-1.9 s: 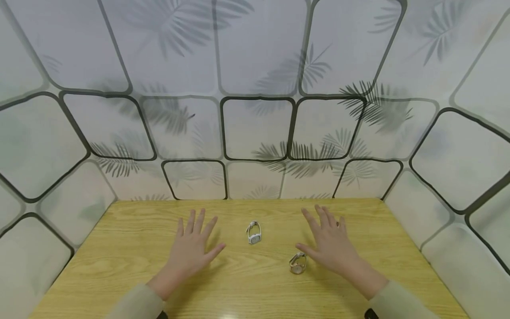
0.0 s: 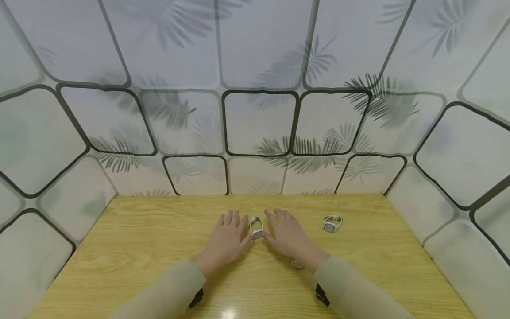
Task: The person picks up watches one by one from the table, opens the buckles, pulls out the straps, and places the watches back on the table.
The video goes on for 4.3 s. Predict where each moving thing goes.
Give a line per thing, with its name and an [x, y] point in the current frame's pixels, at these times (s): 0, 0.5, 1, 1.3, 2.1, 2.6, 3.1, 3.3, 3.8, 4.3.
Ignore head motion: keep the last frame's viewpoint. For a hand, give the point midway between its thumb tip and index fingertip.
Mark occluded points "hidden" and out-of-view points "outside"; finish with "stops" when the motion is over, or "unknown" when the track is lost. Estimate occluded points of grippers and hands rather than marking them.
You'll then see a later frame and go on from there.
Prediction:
right hand: [264, 221] [262, 225] [262, 225] [261, 226] [256, 223] [259, 221] [259, 221] [258, 223] [259, 229] [259, 232]

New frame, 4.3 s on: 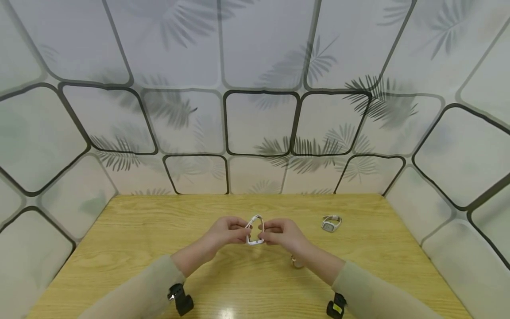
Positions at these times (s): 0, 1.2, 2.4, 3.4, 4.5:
white digital watch: [255, 231] [256, 237] stops

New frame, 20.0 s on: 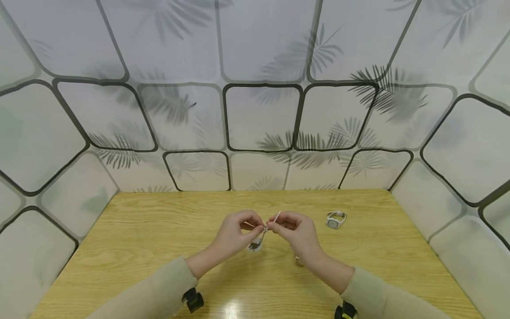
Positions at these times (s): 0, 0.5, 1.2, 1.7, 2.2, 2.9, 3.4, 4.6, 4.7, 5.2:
white digital watch: [258, 239] [259, 239] [261, 236] [260, 236] [260, 236] [260, 236] [260, 235] [261, 233] stops
left hand: [265, 227] [264, 227] [264, 229] [263, 230] [261, 230] [261, 231] [260, 230] [259, 226] [258, 225] [256, 222]

